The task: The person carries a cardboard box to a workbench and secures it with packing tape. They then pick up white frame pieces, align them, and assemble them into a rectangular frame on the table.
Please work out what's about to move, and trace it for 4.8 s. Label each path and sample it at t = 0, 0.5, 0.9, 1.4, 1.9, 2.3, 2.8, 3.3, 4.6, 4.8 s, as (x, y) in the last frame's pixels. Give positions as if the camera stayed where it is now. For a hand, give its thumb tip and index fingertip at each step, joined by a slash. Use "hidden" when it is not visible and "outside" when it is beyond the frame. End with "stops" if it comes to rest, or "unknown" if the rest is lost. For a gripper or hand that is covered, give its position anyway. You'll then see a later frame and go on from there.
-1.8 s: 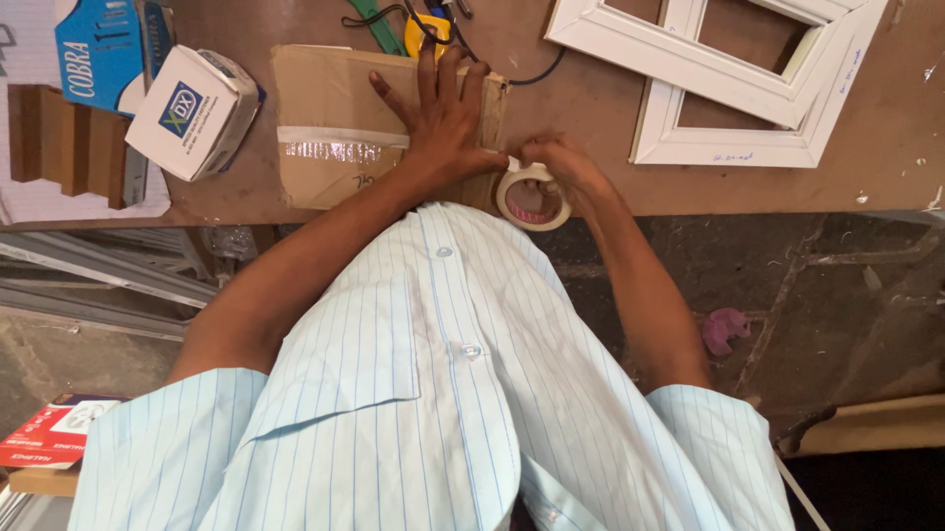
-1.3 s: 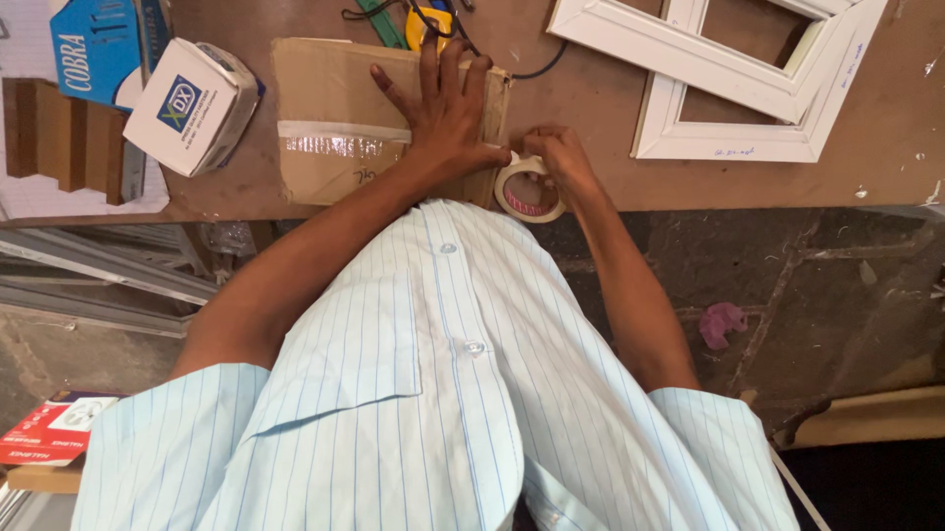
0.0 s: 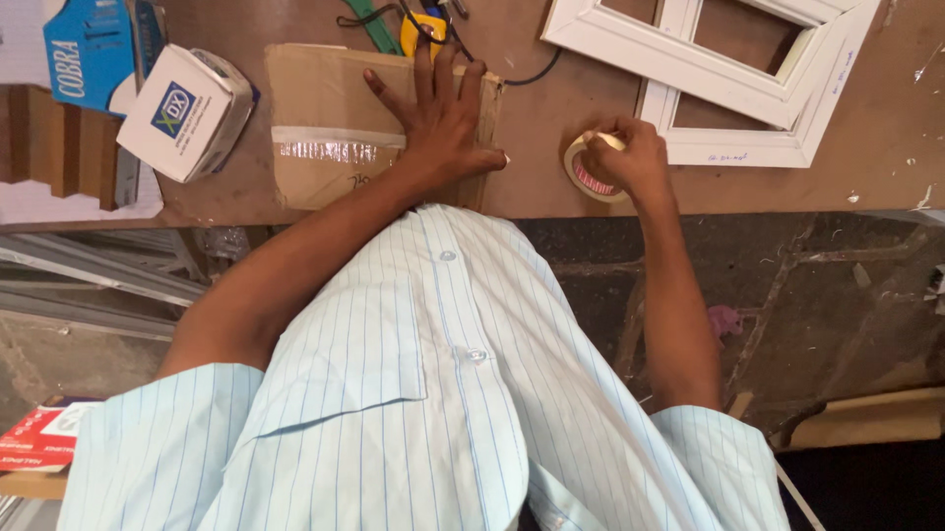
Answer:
cream masking tape roll: (598, 165) (578, 161) (575, 144) (430, 142) (388, 160) (360, 181) (363, 204) (357, 184) (395, 167) (395, 167)
left hand: (497, 162)/(478, 70) (494, 140)/(512, 64) (503, 119)/(475, 30) (380, 176)/(365, 125) (358, 207)/(319, 130) (335, 192)/(297, 132) (362, 203)/(331, 165) (344, 216)/(310, 188) (353, 202)/(333, 200) (353, 204)/(330, 188)
right hand: (587, 137)/(596, 134) (578, 139)/(590, 131) (578, 158)/(601, 126) (439, 211)/(469, 180) (410, 226)/(445, 204) (388, 253)/(431, 205) (373, 263)/(420, 178) (379, 249)/(420, 191) (400, 234)/(438, 207) (400, 233)/(443, 210)

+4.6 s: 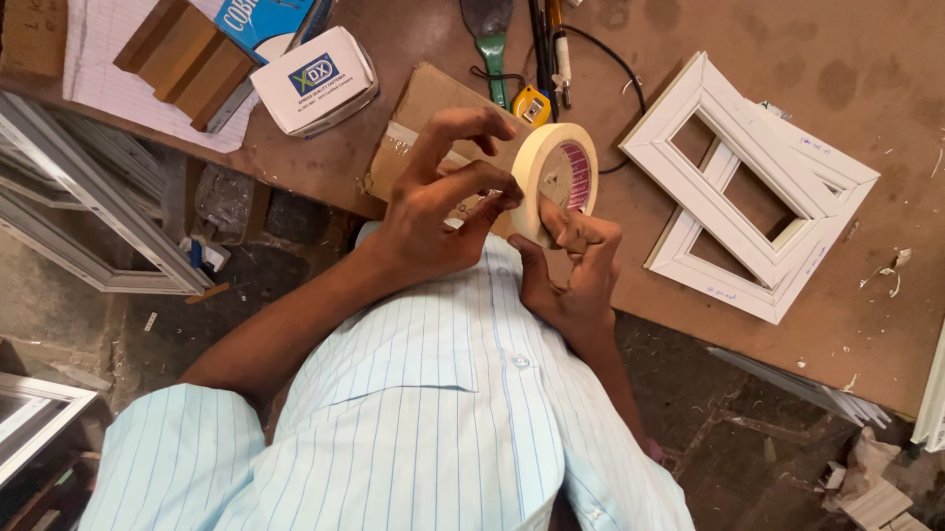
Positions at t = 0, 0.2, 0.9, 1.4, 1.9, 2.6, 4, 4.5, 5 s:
cream masking tape roll: (555, 183) (554, 183) (560, 187) (569, 173) (569, 179) (571, 185) (561, 184) (567, 190) (582, 185)
left hand: (513, 196)/(514, 185) (512, 197)/(519, 176) (518, 198)/(520, 185) (531, 205)/(530, 175) (530, 206)/(534, 179) (526, 201)/(526, 190) (514, 185)/(519, 171) (522, 193)/(522, 174) (508, 209)/(506, 190)
right hand: (514, 241)/(565, 228) (513, 240)/(566, 232) (520, 243)/(566, 238) (526, 231)/(580, 227) (525, 234)/(577, 233) (528, 235)/(575, 235) (518, 232)/(568, 237) (525, 235)/(564, 238) (539, 225)/(590, 231)

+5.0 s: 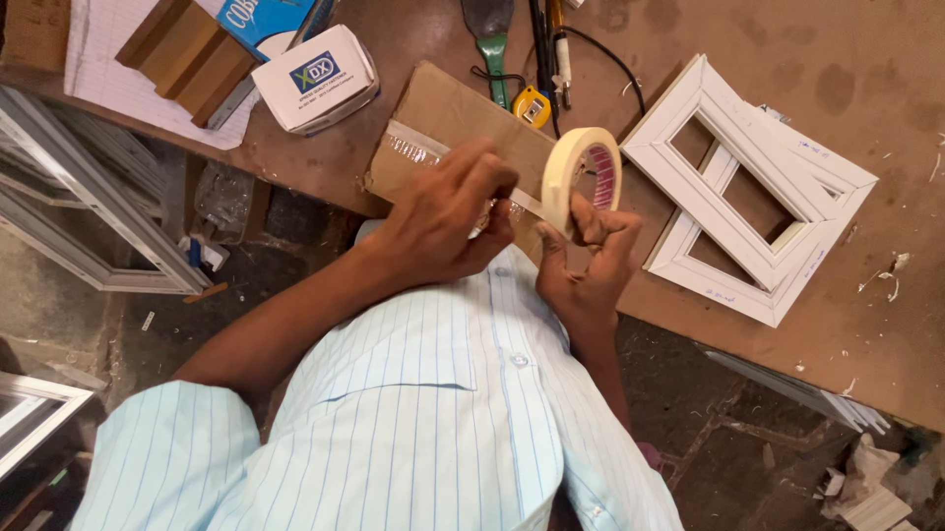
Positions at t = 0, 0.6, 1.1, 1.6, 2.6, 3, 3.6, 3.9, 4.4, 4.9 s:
cream masking tape roll: (582, 183) (559, 190) (551, 200) (587, 190) (494, 212) (482, 201) (500, 206) (507, 216) (519, 217) (529, 214)
left hand: (508, 205)/(506, 186) (519, 195)/(523, 186) (527, 214)/(521, 200) (531, 230)/(533, 211) (442, 164)/(442, 155) (403, 138)/(400, 139) (370, 113)/(362, 115) (372, 121)/(362, 121) (378, 121)/(369, 123) (387, 126)/(374, 126)
right hand: (539, 223)/(589, 229) (519, 237)/(571, 238) (538, 245)/(604, 235) (552, 225)/(615, 231) (497, 255)/(508, 227) (482, 251)/(493, 213) (502, 239)/(509, 207) (503, 239)/(509, 210) (516, 236)/(522, 210) (522, 232)/(530, 206)

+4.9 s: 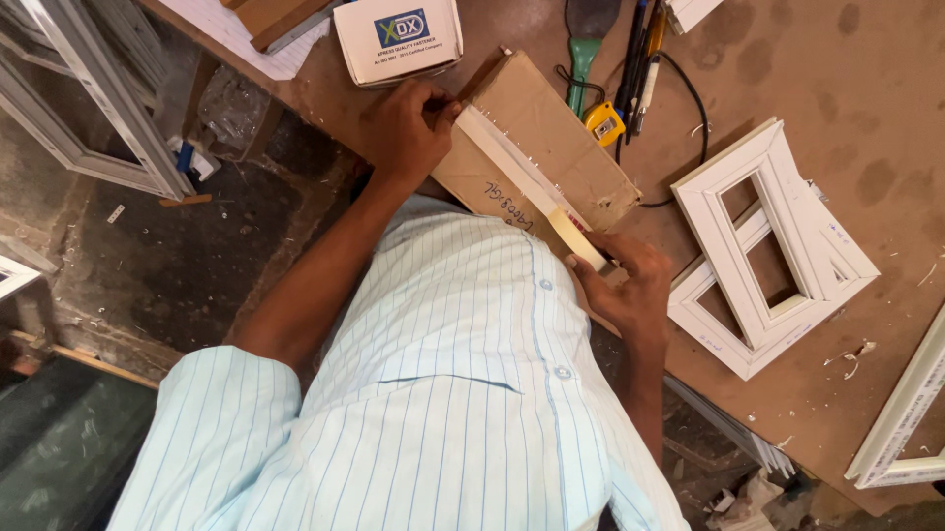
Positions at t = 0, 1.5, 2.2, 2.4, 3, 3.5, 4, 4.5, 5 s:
cream masking tape roll: (580, 240) (595, 247) (607, 264) (612, 267) (618, 269) (611, 278) (626, 276) (617, 272) (626, 275)
left hand: (455, 106)/(443, 102) (494, 128)/(459, 103) (496, 133)/(462, 87) (503, 137)/(470, 83) (519, 149)/(481, 75) (521, 161)/(499, 76) (536, 185)/(524, 79) (542, 191)/(535, 87) (526, 183)/(538, 127)
right hand: (572, 259)/(587, 236) (602, 274)/(605, 262) (607, 273)/(613, 261) (612, 284)/(620, 273) (618, 284)/(627, 276) (611, 291)/(625, 279) (622, 289)/(635, 282) (613, 289)/(628, 280) (623, 289)/(636, 286)

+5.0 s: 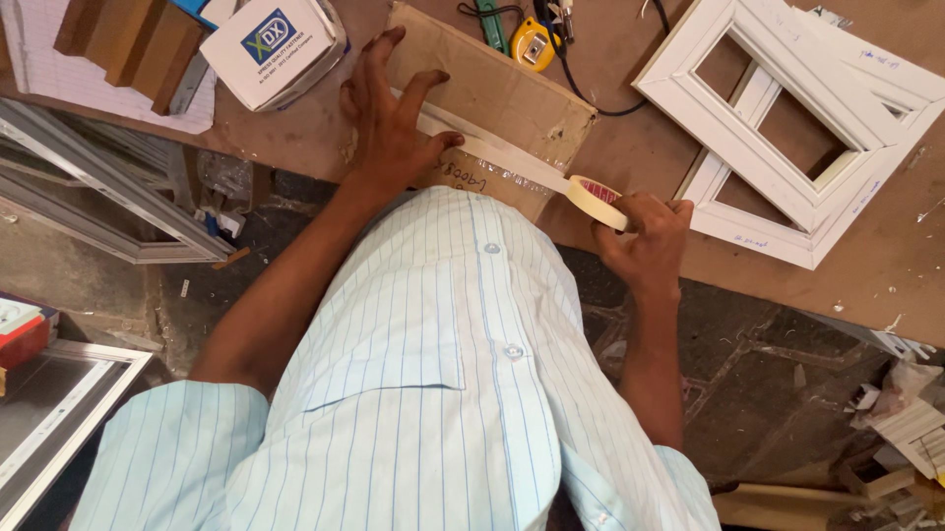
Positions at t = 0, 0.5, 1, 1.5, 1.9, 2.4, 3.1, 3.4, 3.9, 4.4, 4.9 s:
cream masking tape roll: (598, 202) (595, 200) (594, 201) (587, 193) (581, 192) (587, 192) (588, 190) (587, 184) (584, 192) (590, 201) (578, 197)
left hand: (459, 142)/(440, 81) (470, 142)/(441, 76) (485, 145)/(449, 61) (513, 161)/(486, 57) (549, 178)/(545, 72) (572, 193)/(566, 81) (570, 187)/(568, 85) (574, 190)/(568, 86) (568, 191)/(566, 88) stops
right hand: (599, 218)/(613, 211) (599, 217)/(610, 207) (599, 213)/(609, 206) (570, 195)/(593, 183) (567, 194)/(580, 180) (578, 193)/(588, 180) (574, 183)/(591, 176) (579, 188)/(586, 191) (589, 182)/(591, 186) (592, 185)/(585, 195) (583, 172)/(595, 185)

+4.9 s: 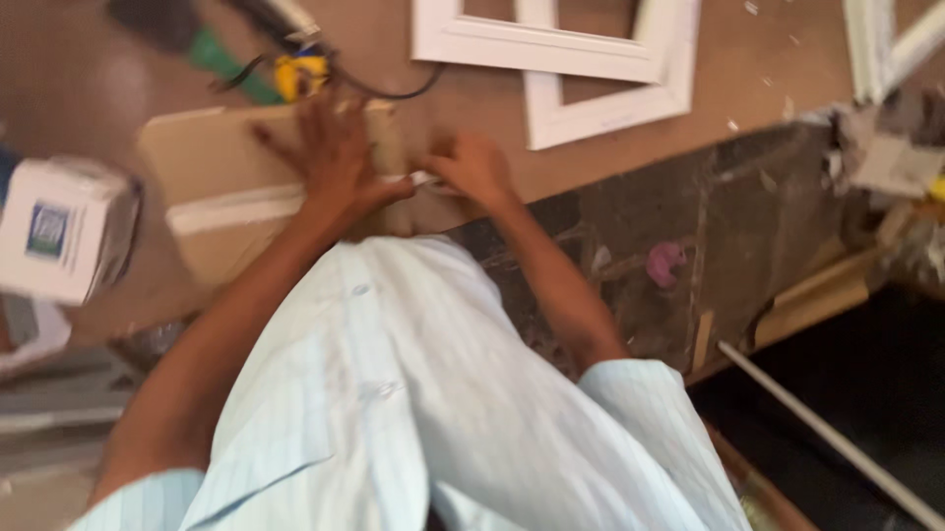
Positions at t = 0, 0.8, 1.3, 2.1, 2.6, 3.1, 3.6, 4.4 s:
cream masking tape roll: (434, 181) (446, 204) (447, 206) (443, 206) (447, 212) (444, 206) (544, 148) outside
left hand: (411, 188)/(357, 99) (418, 182)/(358, 99) (410, 187)/(356, 103) (413, 188)/(355, 104) (412, 189)/(354, 100) (412, 192)/(356, 105) (410, 187)/(358, 100) (404, 183)/(379, 94)
right hand: (421, 160)/(444, 161) (415, 172)/(448, 189) (431, 186)/(435, 198) (442, 169)/(439, 186) (427, 168)/(432, 185) (420, 166)/(434, 183) (562, 110)/(551, 126) outside

